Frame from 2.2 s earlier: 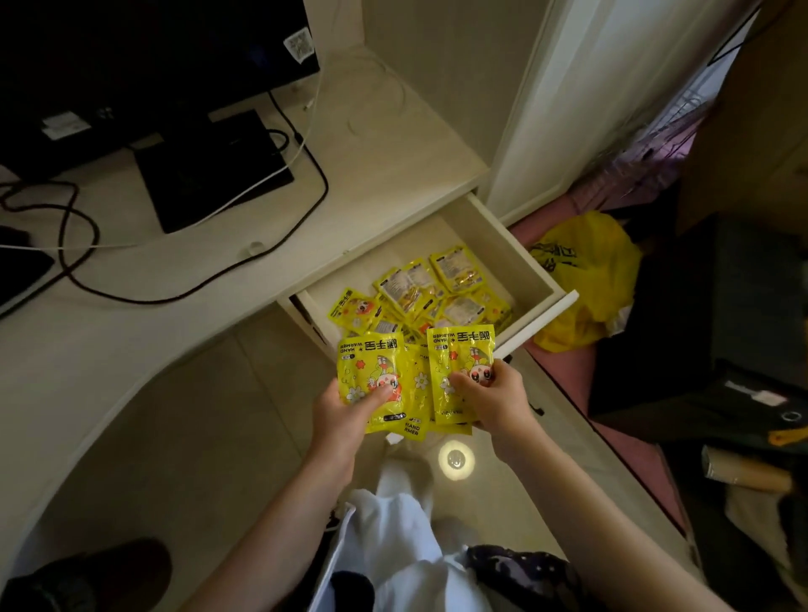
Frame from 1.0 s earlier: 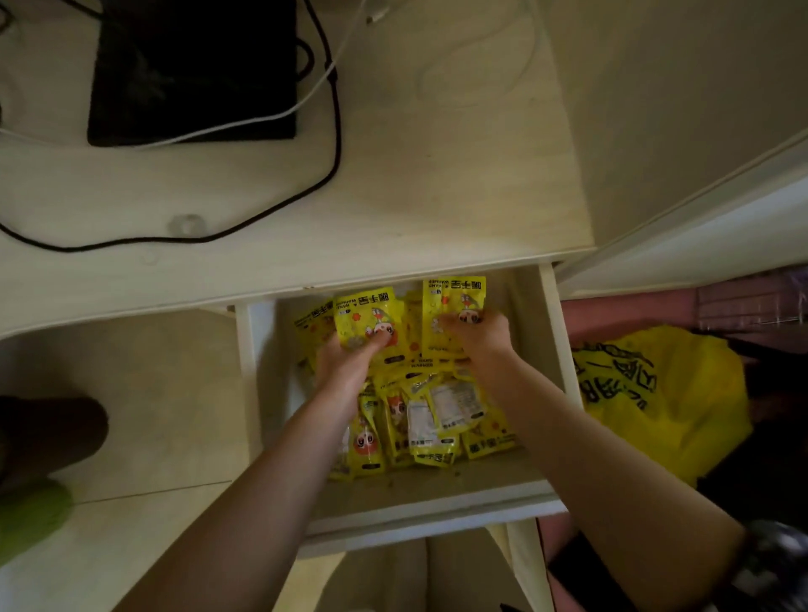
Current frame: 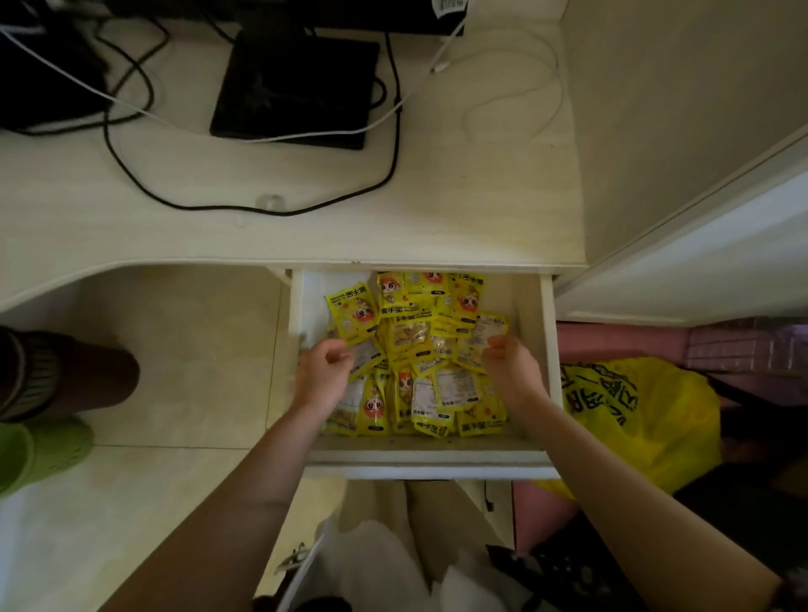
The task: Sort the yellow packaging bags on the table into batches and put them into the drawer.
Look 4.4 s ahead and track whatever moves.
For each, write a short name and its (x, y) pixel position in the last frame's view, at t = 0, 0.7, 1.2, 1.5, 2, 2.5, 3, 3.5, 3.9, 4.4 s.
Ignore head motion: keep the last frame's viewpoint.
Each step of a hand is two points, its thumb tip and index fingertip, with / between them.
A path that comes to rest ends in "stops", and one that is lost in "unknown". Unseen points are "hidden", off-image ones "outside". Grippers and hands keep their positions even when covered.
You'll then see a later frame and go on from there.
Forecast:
left hand: (353, 353)/(347, 342) (215, 489)/(221, 473) outside outside outside outside outside outside outside outside
right hand: (492, 349)/(490, 335) (278, 442)/(279, 417) (31, 503)/(42, 474) outside outside outside outside outside outside outside

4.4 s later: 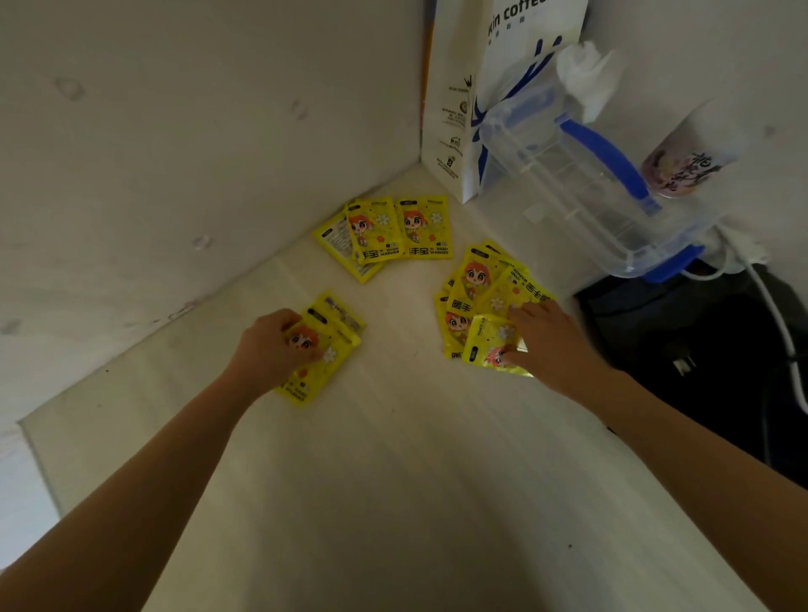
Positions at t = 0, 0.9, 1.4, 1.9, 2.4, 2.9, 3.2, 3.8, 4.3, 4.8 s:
bunch of yellow packets: (318, 348) (317, 356) (337, 314) (362, 238) (375, 245) (369, 318) (367, 387) (391, 515) outside outside
bunch of yellow packets: (500, 338) (508, 333) (513, 320) (496, 297) (499, 304) (528, 353) (539, 383) (542, 573) outside outside
left hand: (322, 352)/(306, 331) (324, 361)/(303, 344) (351, 312)/(324, 279) (376, 240)/(364, 229) (387, 242)/(378, 235) (382, 315)/(366, 313) (374, 380)/(362, 378) (395, 524)/(391, 510) outside outside
right hand: (498, 354)/(509, 320) (507, 349)/(499, 302) (501, 322)/(518, 291) (479, 288)/(497, 282) (478, 293)/(500, 288) (511, 342)/(517, 328) (529, 375)/(538, 361) (533, 558)/(549, 543) outside outside

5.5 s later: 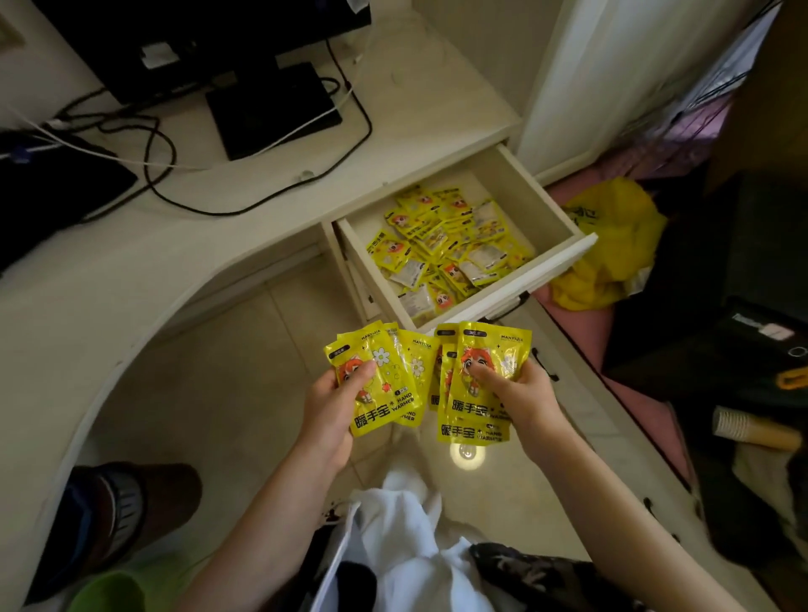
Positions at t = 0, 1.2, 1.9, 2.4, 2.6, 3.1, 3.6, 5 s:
bunch of yellow packets: (380, 376) (410, 249) (386, 238) (386, 238) (386, 238) (386, 238) (386, 238) hidden
bunch of yellow packets: (481, 382) (487, 210) (456, 220) (456, 220) (456, 220) (456, 220) (456, 220) hidden
left hand: (376, 366)/(374, 363) (412, 226)/(407, 233) (394, 253)/(390, 254) (415, 257)/(410, 254) (413, 269)/(405, 266) (356, 366)/(347, 361) (214, 514)/(209, 507) outside
right hand: (468, 365)/(479, 357) (472, 192)/(479, 192) (475, 217)/(478, 214) (496, 205)/(489, 211) (475, 220)/(464, 221) (378, 300)/(371, 299) (239, 408)/(235, 403) outside

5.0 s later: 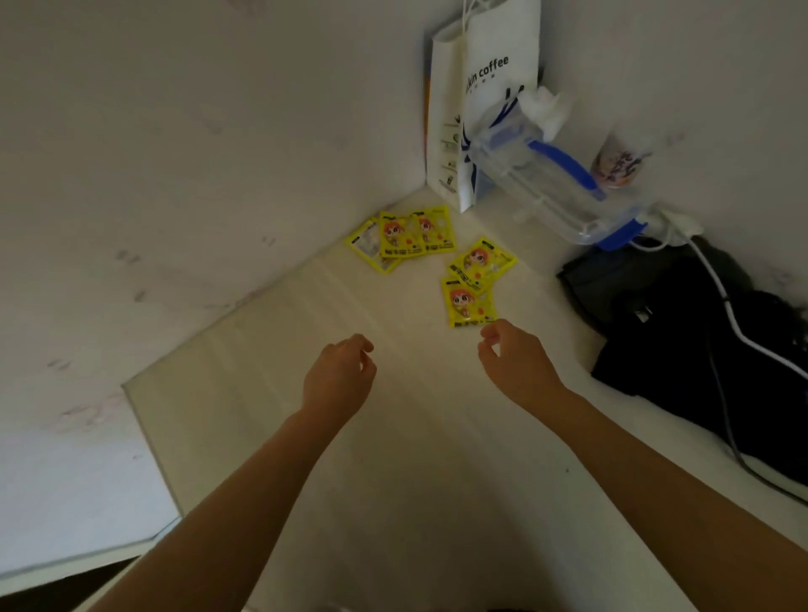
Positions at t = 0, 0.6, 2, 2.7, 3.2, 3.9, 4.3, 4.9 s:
bunch of yellow packets: (389, 238) (389, 238) (373, 249) (385, 239) (376, 256) (389, 226) (398, 227) (404, 304)
bunch of yellow packets: (475, 281) (474, 282) (478, 305) (464, 307) (475, 298) (449, 229) (445, 231) (462, 291)
left hand: (366, 355)/(368, 345) (380, 261)/(379, 259) (382, 243)/(372, 249) (387, 235)/(373, 232) (388, 255)/(375, 249) (405, 221)/(381, 220) (412, 227)/(404, 221) (408, 300)/(403, 295)
right hand: (483, 340)/(485, 334) (476, 269)/(469, 260) (483, 284)/(491, 282) (463, 287)/(479, 283) (475, 277)/(488, 273) (449, 219)/(450, 220) (443, 221)/(449, 219) (467, 280)/(468, 277)

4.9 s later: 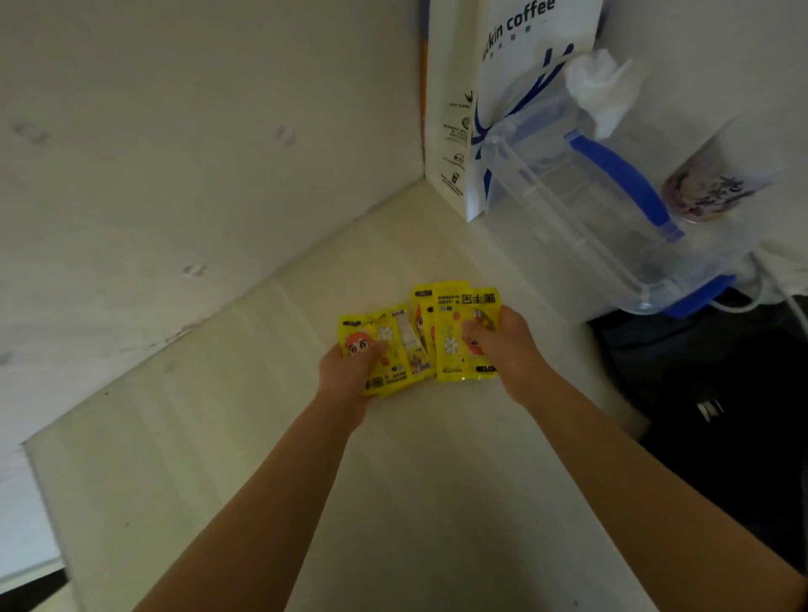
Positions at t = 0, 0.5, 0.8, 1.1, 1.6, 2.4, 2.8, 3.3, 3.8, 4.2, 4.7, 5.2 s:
bunch of yellow packets: (383, 350) (378, 499) outside outside outside outside outside outside outside outside outside outside
bunch of yellow packets: (460, 332) (492, 487) (476, 599) outside outside outside outside outside outside outside outside outside
left hand: (387, 348)/(382, 339) (379, 502)/(380, 487) outside/(347, 606) outside outside outside outside outside outside outside outside outside
right hand: (467, 327)/(468, 321) (502, 494)/(504, 478) outside/(495, 597) outside outside unknown

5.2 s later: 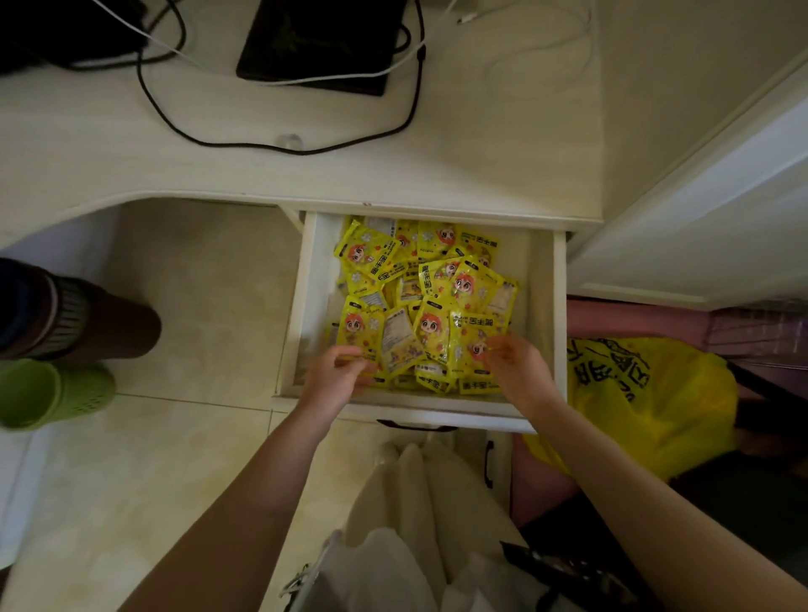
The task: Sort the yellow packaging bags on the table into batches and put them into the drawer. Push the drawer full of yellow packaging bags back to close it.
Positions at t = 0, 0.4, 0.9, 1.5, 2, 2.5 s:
white wooden drawer with black handle: (427, 318) (427, 318) (431, 313) (435, 281) (435, 244) (434, 239)
left hand: (361, 361)/(362, 352) (330, 423)/(337, 426) (335, 398)/(338, 400) (340, 357)/(340, 359) (350, 277)/(350, 279) (354, 227)/(355, 226)
right hand: (487, 350)/(483, 339) (485, 435)/(476, 440) (489, 415)/(495, 415) (493, 375)/(499, 374) (498, 290)/(501, 298) (505, 246)/(504, 241)

